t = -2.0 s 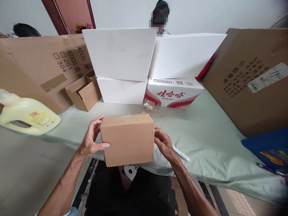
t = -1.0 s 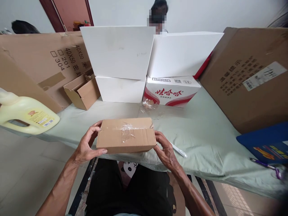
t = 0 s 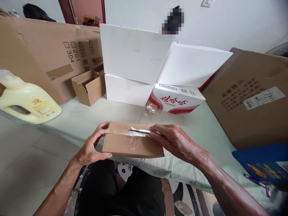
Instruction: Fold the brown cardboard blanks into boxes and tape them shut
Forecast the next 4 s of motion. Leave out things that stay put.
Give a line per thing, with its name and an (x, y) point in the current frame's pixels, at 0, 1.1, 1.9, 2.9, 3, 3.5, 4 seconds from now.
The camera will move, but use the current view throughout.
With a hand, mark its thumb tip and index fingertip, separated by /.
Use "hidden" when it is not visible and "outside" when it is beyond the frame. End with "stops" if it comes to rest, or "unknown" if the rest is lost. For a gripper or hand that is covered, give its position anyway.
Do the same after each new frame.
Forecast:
white utility knife: (146, 132) (138, 132) hidden hidden (196, 162) stops
left hand: (111, 155)/(111, 133) (112, 154)/(114, 130) (110, 154)/(111, 131) (113, 125)/(115, 120) (115, 125)/(115, 120) (120, 130)/(116, 111) (117, 129)/(115, 111)
right hand: (152, 132)/(153, 137) (143, 132)/(151, 140) unknown

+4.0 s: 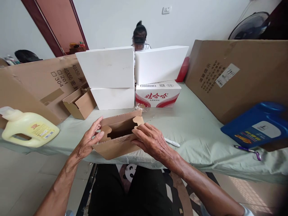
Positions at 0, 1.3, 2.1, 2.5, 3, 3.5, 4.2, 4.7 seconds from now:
brown cardboard box: (119, 135) (120, 134) (119, 142) (122, 142) (114, 142) (118, 141) (169, 98) (164, 86)
left hand: (103, 131)/(102, 118) (107, 129)/(103, 116) (108, 127)/(107, 123) (109, 130)/(107, 123) (97, 128)/(96, 121) (90, 127)/(88, 119) (110, 145)/(110, 141) (113, 147)/(114, 144)
right hand: (134, 136)/(134, 136) (140, 140)/(137, 147) (138, 150)/(135, 140) (140, 151)/(145, 122) (136, 164)/(141, 127) (139, 160)/(132, 146) (186, 117)/(176, 104) (169, 95)/(164, 89)

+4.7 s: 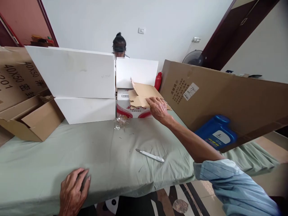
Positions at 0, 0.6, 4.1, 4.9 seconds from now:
brown cardboard box: (145, 97) (146, 100) (116, 141) (116, 141)
plain white box: (136, 73) (136, 73) hidden (139, 85)

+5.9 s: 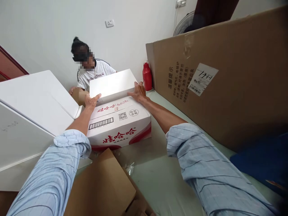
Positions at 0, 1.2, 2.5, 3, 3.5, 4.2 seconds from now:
brown cardboard box: (104, 187) (104, 187) outside hidden hidden (170, 139)
plain white box: (113, 86) (84, 108) (82, 109) stops
right hand: (128, 93)/(132, 86) (134, 133)/(140, 118) outside unknown

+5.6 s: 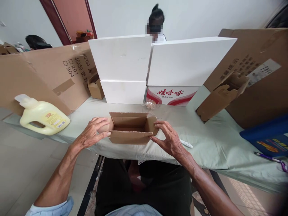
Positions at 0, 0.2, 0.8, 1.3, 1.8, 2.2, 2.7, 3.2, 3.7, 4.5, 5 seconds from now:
brown cardboard box: (130, 128) (130, 127) (133, 124) (141, 137) (139, 131) (139, 130) (137, 133) (137, 134) (137, 133) (138, 135) (134, 135)
white utility knife: (185, 143) (185, 143) (185, 143) (179, 140) (173, 137) (182, 120) (149, 135) (146, 133) (145, 134) (153, 133) (180, 130)
left hand: (109, 131)/(110, 123) (110, 134)/(108, 118) (117, 134)/(119, 126) (118, 139)/(117, 127) (125, 147)/(117, 125) (126, 150)/(118, 127) (124, 150)/(119, 130) (124, 151)/(119, 130) (124, 150)/(121, 130) (123, 149)/(121, 132) (117, 152)/(115, 128)
right hand: (150, 135)/(153, 128) (150, 135)/(152, 127) (150, 134)/(154, 115) (156, 120)/(153, 124) (170, 135)/(176, 138) (181, 122)/(178, 127) (152, 135)/(152, 138) (151, 131)/(154, 135) (151, 133)/(153, 139) (160, 130)/(164, 137) (181, 131)/(179, 132)

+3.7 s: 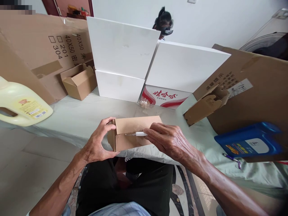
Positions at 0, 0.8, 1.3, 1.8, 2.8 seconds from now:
brown cardboard box: (135, 133) (136, 134) (129, 133) (127, 130) (121, 130)
white utility knife: (141, 134) (149, 133) (171, 131) hidden hidden
left hand: (117, 148)/(116, 128) (116, 147)/(116, 130) (109, 150)/(110, 125) (103, 148)/(115, 119) (101, 135)/(98, 128)
right hand: (149, 133)/(150, 139) (158, 131)/(160, 138) (173, 132)/(170, 132) (142, 140)/(141, 121) (141, 139)/(145, 134)

